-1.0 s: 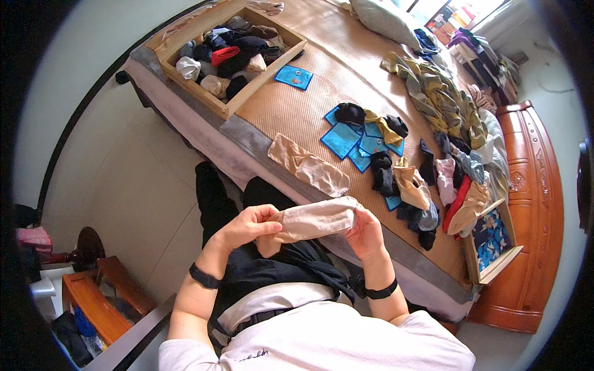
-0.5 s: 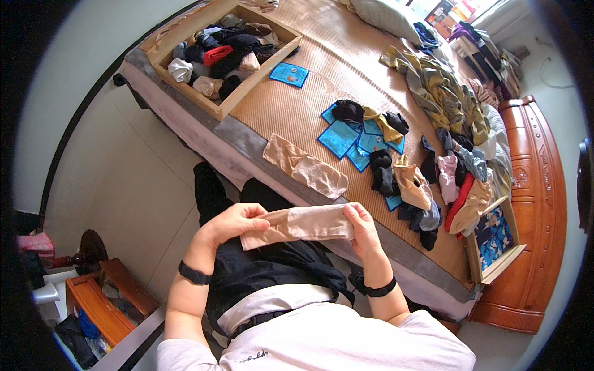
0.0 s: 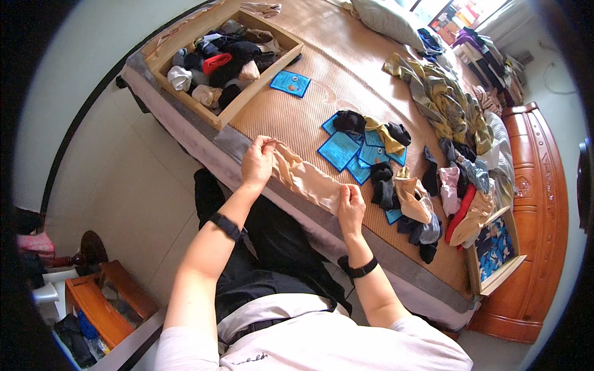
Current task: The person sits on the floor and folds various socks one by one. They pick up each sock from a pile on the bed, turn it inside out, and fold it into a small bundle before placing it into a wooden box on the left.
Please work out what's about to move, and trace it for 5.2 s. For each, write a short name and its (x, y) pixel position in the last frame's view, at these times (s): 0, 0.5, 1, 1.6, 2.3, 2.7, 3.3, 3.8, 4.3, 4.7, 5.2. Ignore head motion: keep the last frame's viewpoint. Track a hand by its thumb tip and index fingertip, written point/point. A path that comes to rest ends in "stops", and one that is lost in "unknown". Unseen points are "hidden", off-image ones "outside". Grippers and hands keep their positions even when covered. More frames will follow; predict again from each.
left hand: (271, 143)/(270, 143) (278, 159)/(263, 148) (278, 144)/(272, 139) (322, 215)/(324, 190) (314, 214)/(313, 208) (316, 220)/(313, 215) (311, 224)/(316, 209) (310, 214)/(311, 209) (308, 208)/(301, 207) (312, 218)/(317, 204) (307, 209)/(312, 198)
right hand: (345, 187)/(344, 189) (336, 189)/(347, 183) (328, 202)/(330, 205) (326, 209)/(320, 216) (324, 215)/(325, 197) (324, 213)/(326, 211) (322, 207)/(327, 208) (319, 220)/(319, 205) (322, 204)/(323, 201) (321, 197)/(324, 197) (320, 209)/(319, 198)

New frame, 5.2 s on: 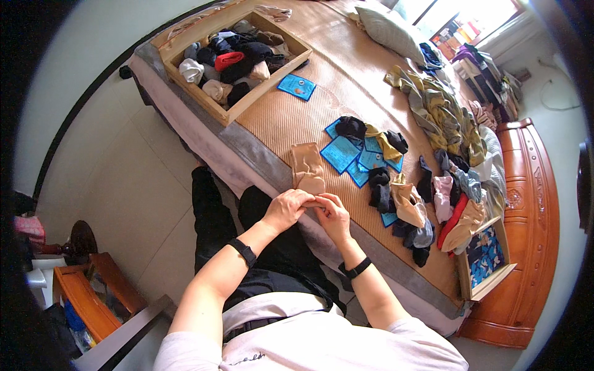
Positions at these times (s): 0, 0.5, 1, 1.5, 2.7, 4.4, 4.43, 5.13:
beige sheer sock: (309, 173) (309, 172) (308, 171) (311, 171) (308, 172) (308, 177) (308, 178) (314, 185)
left hand: (306, 208)/(311, 198) (306, 195)/(304, 187) (312, 205)/(314, 195) (309, 189)/(306, 184) (304, 183)/(300, 178) (306, 190)/(306, 181) (307, 190)/(307, 181) (308, 184)/(308, 183)
right hand: (318, 209)/(318, 198) (321, 194)/(324, 191) (321, 191)/(324, 189) (317, 196)/(319, 188) (316, 187)/(319, 181) (316, 187)/(322, 186) (316, 187)/(322, 186) (317, 187)/(323, 173)

